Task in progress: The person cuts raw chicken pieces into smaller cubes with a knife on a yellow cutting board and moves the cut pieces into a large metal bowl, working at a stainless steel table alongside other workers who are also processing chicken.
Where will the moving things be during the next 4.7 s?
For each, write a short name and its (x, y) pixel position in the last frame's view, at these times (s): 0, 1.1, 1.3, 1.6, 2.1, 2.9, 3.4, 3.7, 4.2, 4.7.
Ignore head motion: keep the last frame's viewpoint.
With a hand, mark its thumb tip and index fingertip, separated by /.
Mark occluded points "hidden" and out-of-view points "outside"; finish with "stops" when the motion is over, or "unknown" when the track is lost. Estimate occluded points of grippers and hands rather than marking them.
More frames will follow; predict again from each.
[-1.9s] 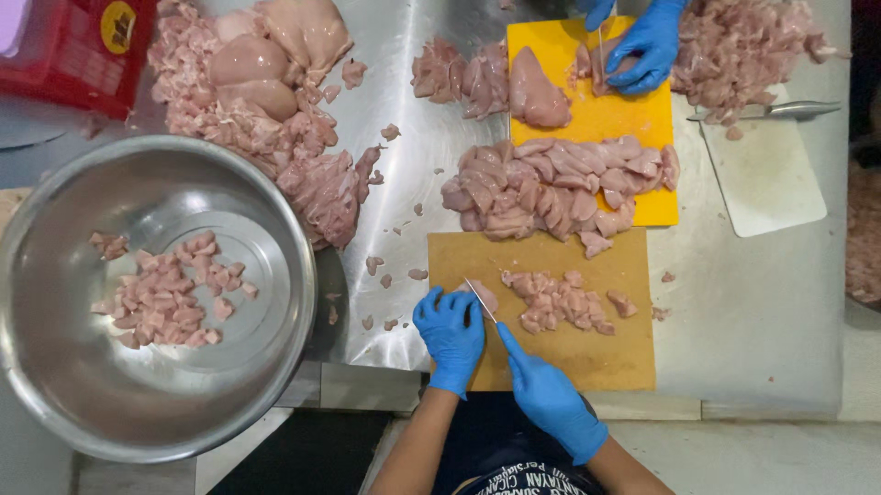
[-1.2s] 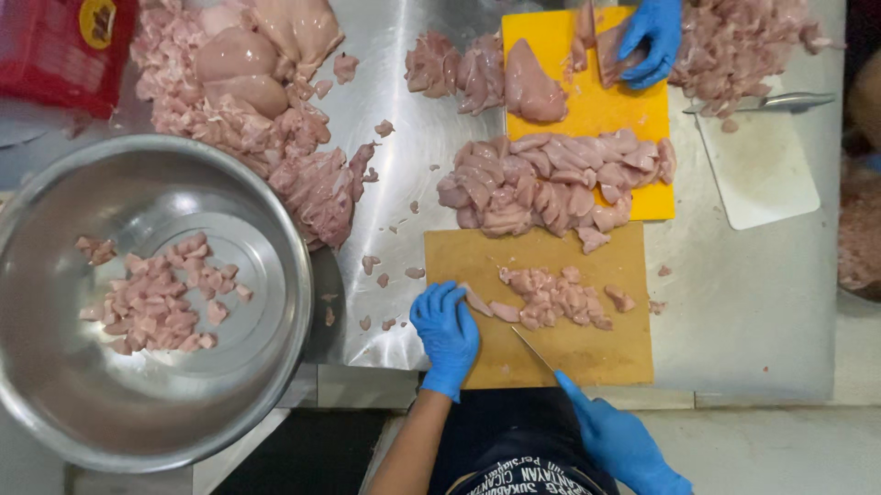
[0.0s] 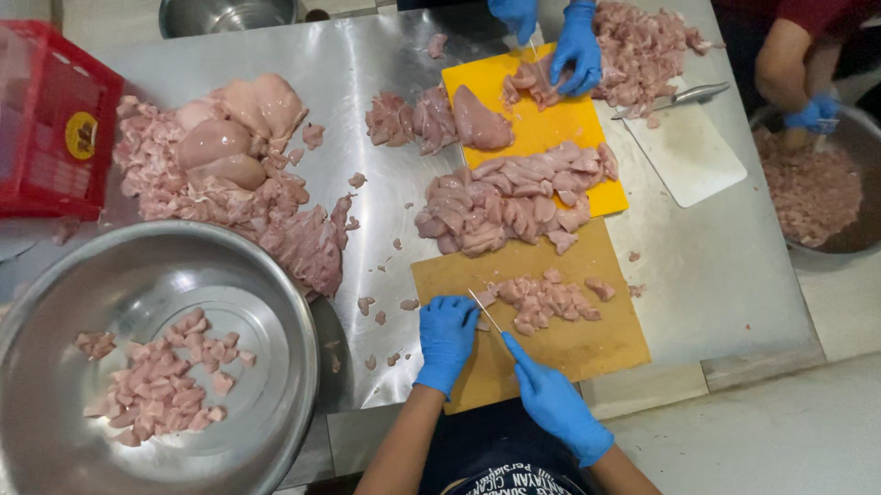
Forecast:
blue-handled knife: (500, 330) (534, 361) (504, 336) (503, 350) (487, 350) (477, 365) (477, 365) (467, 348) (485, 354) (493, 354)
raw chicken slice: (475, 307) (476, 319) (469, 325) (472, 329) (473, 326) (456, 329) (460, 332) (454, 320) (468, 325) (476, 330)
left hand: (476, 314)/(473, 307) (463, 321)/(477, 294) (459, 333)/(463, 320) (473, 345)/(465, 322) (472, 340)/(470, 329) (451, 340)/(449, 325) (460, 339)/(454, 330) (455, 337)/(452, 335) (465, 338)/(456, 324) (474, 340)/(474, 331)
right hand: (517, 371)/(508, 332) (548, 406)/(546, 367) (516, 371)/(514, 334) (515, 392)/(515, 354) (495, 390)/(494, 355) (484, 409)/(485, 369) (482, 409)/(486, 368) (472, 389)/(475, 350) (498, 398)/(494, 356) (506, 393)/(498, 355)

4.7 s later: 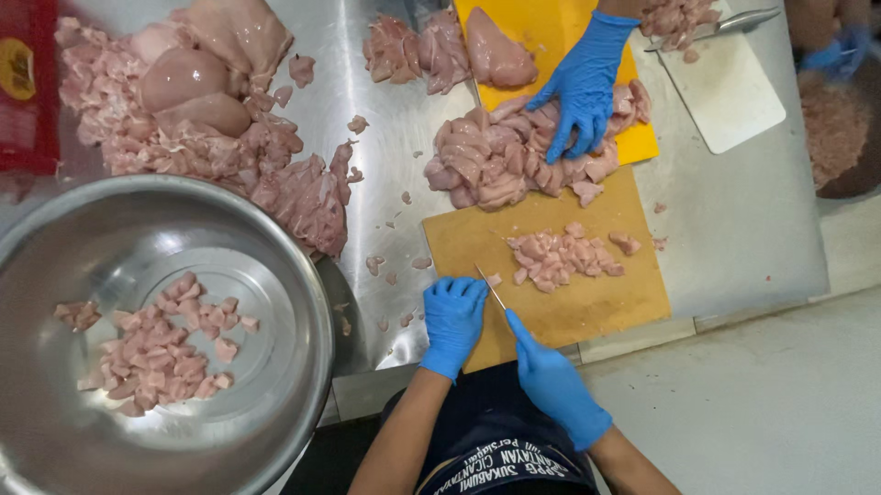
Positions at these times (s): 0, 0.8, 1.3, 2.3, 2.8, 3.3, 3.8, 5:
blue-handled knife: (505, 309) (544, 313) (527, 313) (518, 338) (541, 309) (493, 317) (478, 315) (540, 324)
raw chicken slice: (486, 285) (473, 291) (462, 289) (468, 299) (473, 275) (466, 285) (467, 286) (504, 282)
left hand: (484, 295)/(484, 286) (470, 291)/(445, 264) (460, 304)/(452, 286) (461, 306)/(458, 297) (470, 280)/(464, 274) (462, 283)/(449, 285) (462, 287)/(451, 293) (496, 293)/(497, 272)
right hand: (518, 348)/(511, 311) (561, 352)/(553, 313) (547, 353)/(535, 314) (531, 378)/(524, 337) (550, 348)/(548, 311) (499, 359)/(500, 319) (483, 358)/(487, 315) (543, 371)/(548, 331)

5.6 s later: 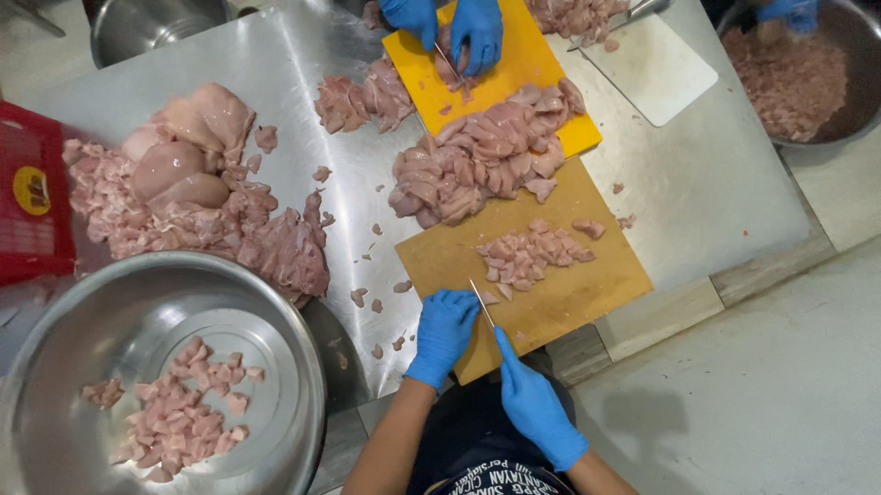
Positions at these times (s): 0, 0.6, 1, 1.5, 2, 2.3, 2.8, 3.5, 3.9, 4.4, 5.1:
blue-handled knife: (493, 326) (529, 336) (478, 323) (497, 334) (522, 297) (532, 318) (516, 315) (503, 327) (496, 325) (541, 291) (564, 288)
raw chicken slice: (482, 298) (465, 287) (455, 289) (457, 290) (454, 308) (450, 309) (475, 302) (477, 302) (478, 304) hidden hidden
left hand: (476, 310)/(476, 300) (463, 296)/(453, 286) (456, 307)/(446, 301) (452, 309)/(449, 299) (458, 311)/(448, 314) (456, 314)/(439, 304) (485, 314)/(463, 297) (476, 316)/(467, 308) (478, 320)/(472, 313) (474, 288)/(465, 284) (453, 209)/(455, 195)
right hand: (503, 368)/(501, 326) (541, 381)/(537, 340) (498, 363)/(488, 322) (520, 370)/(505, 333) (542, 337)/(530, 298) (556, 351)/(538, 316) (540, 347)/(522, 312) (529, 363)/(510, 326) (521, 359)/(502, 323) (563, 323)/(551, 289) (581, 313)/(567, 285)

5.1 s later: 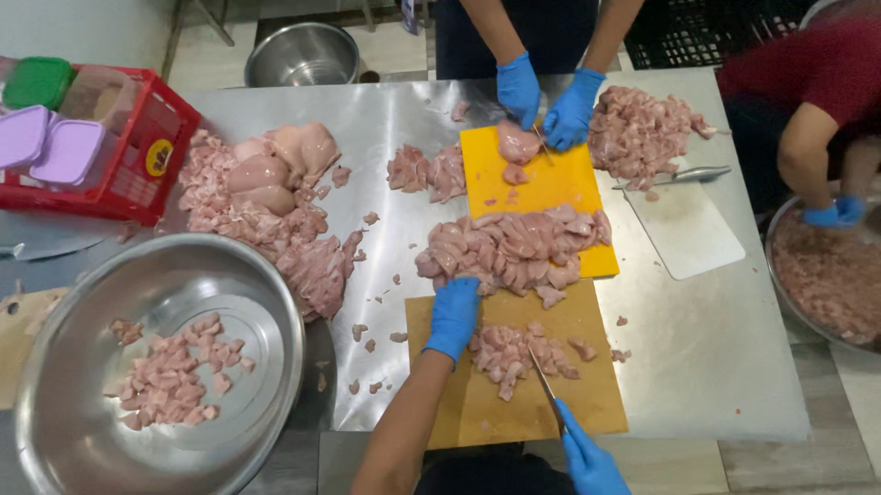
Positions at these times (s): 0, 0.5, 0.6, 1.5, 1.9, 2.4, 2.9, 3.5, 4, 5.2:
blue-handled knife: (553, 397) (478, 392) (490, 382) (494, 401) (490, 398) (475, 403) (464, 384) (537, 404) (560, 428) (499, 386)
thin raw chicken strip: hidden (405, 317) (399, 323) (463, 364) (463, 367) (460, 373) (462, 367) hidden hidden hidden
left hand: (476, 287)/(481, 276) (390, 298)/(420, 292) (389, 303)/(418, 297) (461, 379)/(460, 352) (464, 379)/(464, 360) (454, 382)/(448, 365) (457, 378)/(455, 372) (482, 350)/(484, 343) (558, 273)/(546, 261) (427, 385)/(433, 372)
right hand: (561, 429)/(557, 396) (495, 422)/(484, 388) (501, 415)/(493, 381) (500, 443)/(503, 406) (495, 439)/(499, 402) (481, 445)/(482, 406) (472, 430)/(470, 389) (543, 452)/(546, 411) (562, 464)/(563, 424) (508, 420)/(505, 386)

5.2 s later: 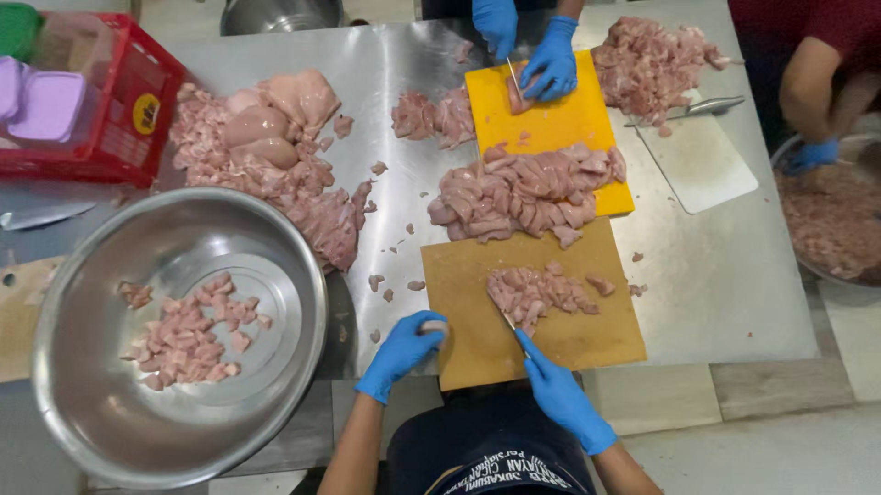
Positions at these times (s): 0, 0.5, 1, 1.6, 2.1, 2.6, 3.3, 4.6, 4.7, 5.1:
blue-handled knife: (515, 330) (494, 346) (491, 357) (487, 352) (543, 400) (534, 351) (478, 322) (529, 364) (516, 357) (494, 351)
raw chicken piece: (432, 327) (477, 324) (479, 330) (480, 331) (486, 345) (468, 290) (469, 286) (483, 322) (469, 320) (476, 317)
left hand: (442, 335)/(447, 322) (467, 328)/(458, 315) (475, 331)/(471, 326) (474, 335)/(471, 327) (466, 347)/(480, 317) (463, 297)/(460, 284) (463, 293)/(461, 288) (475, 331)/(468, 323) (464, 339)/(456, 324) (471, 331)/(466, 322)
right hand: (525, 362)/(520, 330) (504, 388)/(501, 349) (499, 403)/(498, 359) (494, 395)/(493, 353) (563, 447)/(552, 400) (541, 394)/(542, 354) (490, 359)/(485, 320) (535, 405)/(537, 370) (524, 397)/(525, 361) (508, 393)/(503, 353)

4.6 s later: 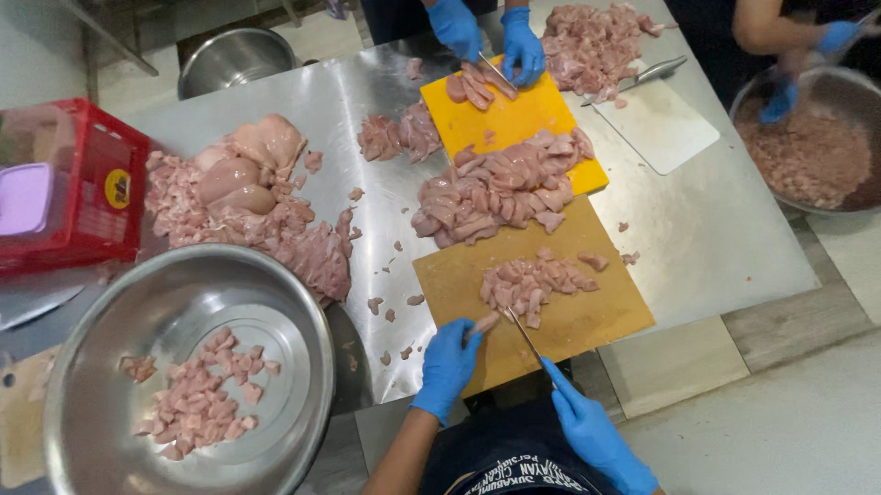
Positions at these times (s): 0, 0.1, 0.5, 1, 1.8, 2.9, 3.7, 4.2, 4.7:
blue-handled knife: (538, 356) (524, 352) (501, 350) (505, 356) (501, 358) (573, 324) (615, 301) (522, 311) (499, 320)
raw chicken piece: hidden hidden hidden hidden hidden hidden (542, 201) (416, 265) (403, 326)
left hand: (479, 335)/(471, 328) (470, 345)/(459, 332) (475, 336)/(469, 328) (478, 348)/(467, 337) (479, 352)/(475, 343) (498, 304)/(490, 290) (541, 202)/(540, 200) (390, 252)/(423, 239) (377, 314)/(399, 304)
right hand: (553, 396)/(548, 360) (540, 390)/(534, 353) (523, 389)/(510, 351) (531, 394)/(514, 356) (528, 393)/(508, 358) (589, 360)/(582, 326) (637, 341)/(625, 312) (553, 336)/(529, 307) (521, 355)/(506, 322)

